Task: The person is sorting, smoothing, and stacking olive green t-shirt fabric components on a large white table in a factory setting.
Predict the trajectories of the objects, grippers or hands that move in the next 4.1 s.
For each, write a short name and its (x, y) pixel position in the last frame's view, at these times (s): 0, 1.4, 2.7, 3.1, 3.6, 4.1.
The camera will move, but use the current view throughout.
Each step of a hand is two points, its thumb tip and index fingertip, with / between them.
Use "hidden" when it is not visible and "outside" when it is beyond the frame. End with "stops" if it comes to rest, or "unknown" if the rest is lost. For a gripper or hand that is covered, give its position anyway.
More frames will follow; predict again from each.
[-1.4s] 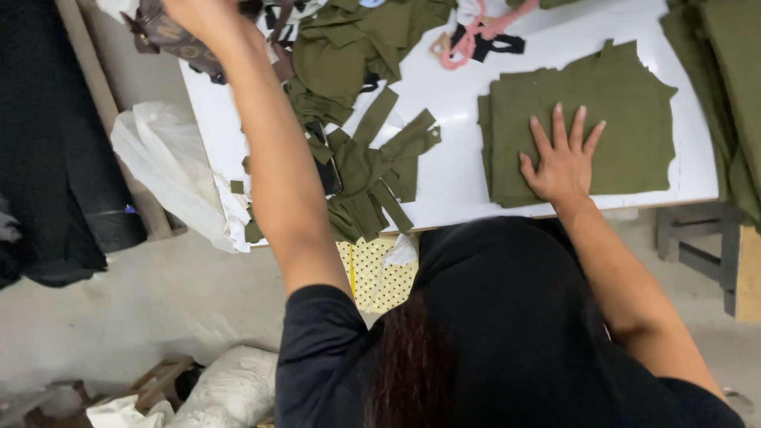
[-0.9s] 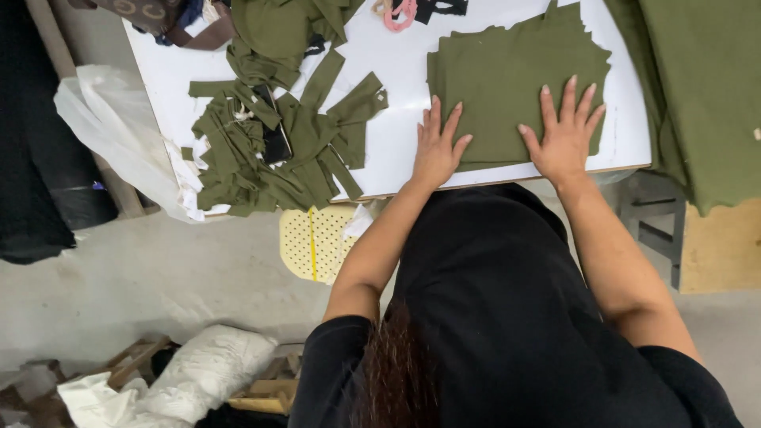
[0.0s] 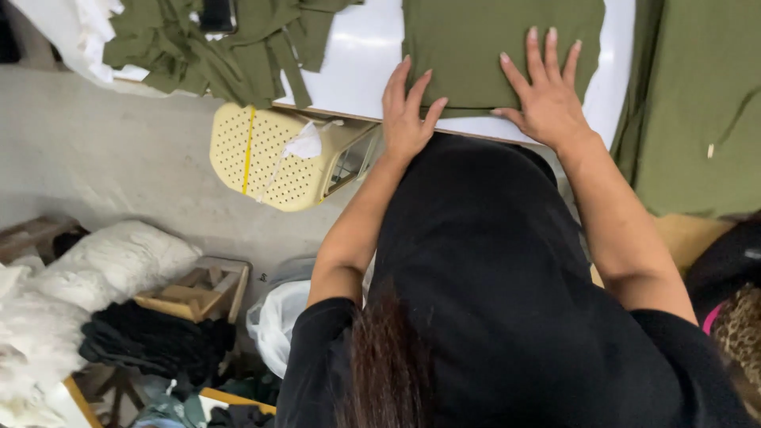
olive green t-shirt fabric: (499, 50) (500, 29) (490, 25) stops
left hand: (443, 99)/(429, 73) (430, 89)/(434, 65) stops
right hand: (493, 113)/(502, 54) (489, 114)/(488, 63) (493, 109)/(486, 64) (486, 103)/(483, 62) (493, 98)/(486, 59) (497, 109)/(486, 60)

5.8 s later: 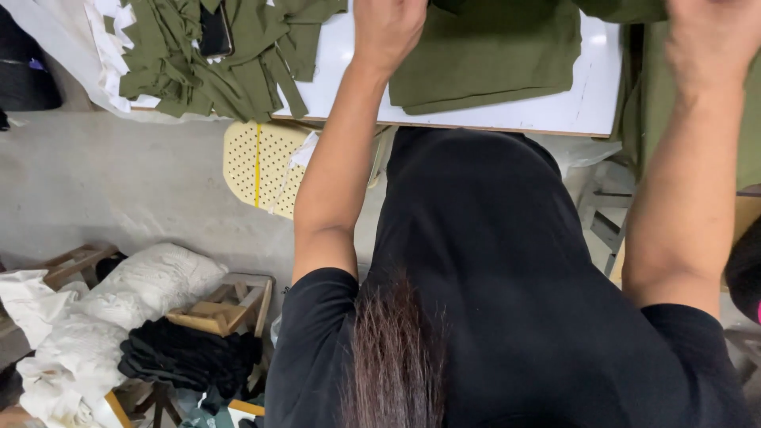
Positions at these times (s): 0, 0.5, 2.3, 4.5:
olive green t-shirt fabric: (486, 37) (482, 52) (464, 29) (507, 47)

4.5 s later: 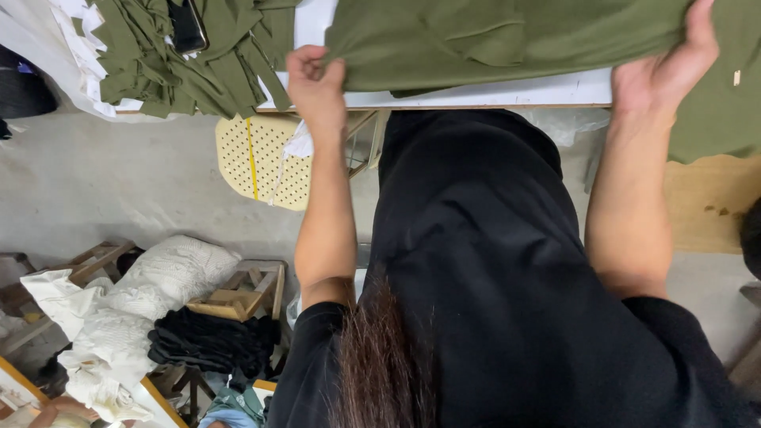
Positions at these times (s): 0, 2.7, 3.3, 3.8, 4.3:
olive green t-shirt fabric: (499, 42) (448, 53) (427, 56) (443, 59) (460, 41)
left hand: (341, 68)/(326, 55) (470, 41)/(464, 40) (383, 22)/(365, 30) (383, 8)/(362, 27) (367, 51)/(353, 39)
right hand: (694, 5)/outside (572, 75)/(588, 65) (452, 75)/(448, 73) unknown

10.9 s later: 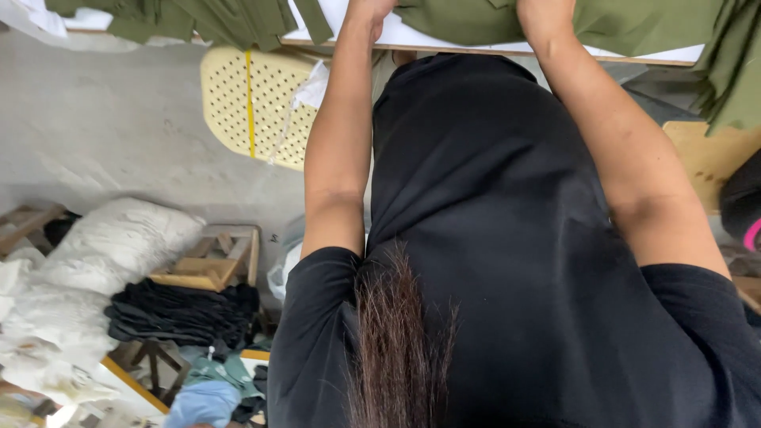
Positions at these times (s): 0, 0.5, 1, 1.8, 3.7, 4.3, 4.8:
olive green t-shirt fabric: hidden hidden outside outside (556, 2) outside outside

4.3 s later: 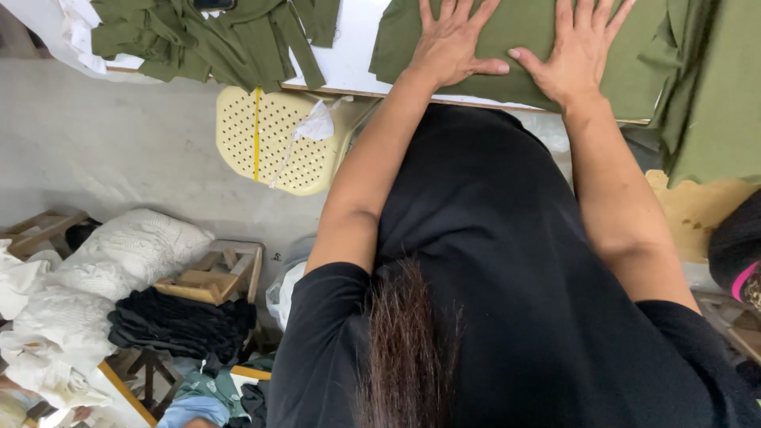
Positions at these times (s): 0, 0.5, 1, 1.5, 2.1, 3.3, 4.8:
olive green t-shirt fabric: (523, 50) (504, 41) (501, 37) (520, 55) (492, 41) (465, 26) hidden
left hand: (512, 69)/outside (400, 13)/(397, 7) (322, 22)/(309, 15) (393, 15)/(387, 5) (393, 53)/(381, 37) (397, 51)/(384, 43) outside
right hand: (504, 47)/outside (510, 48)/outside (502, 50)/outside (464, 71)/(491, 16) (607, 125)/(624, 128) (541, 71)/(552, 53) unknown

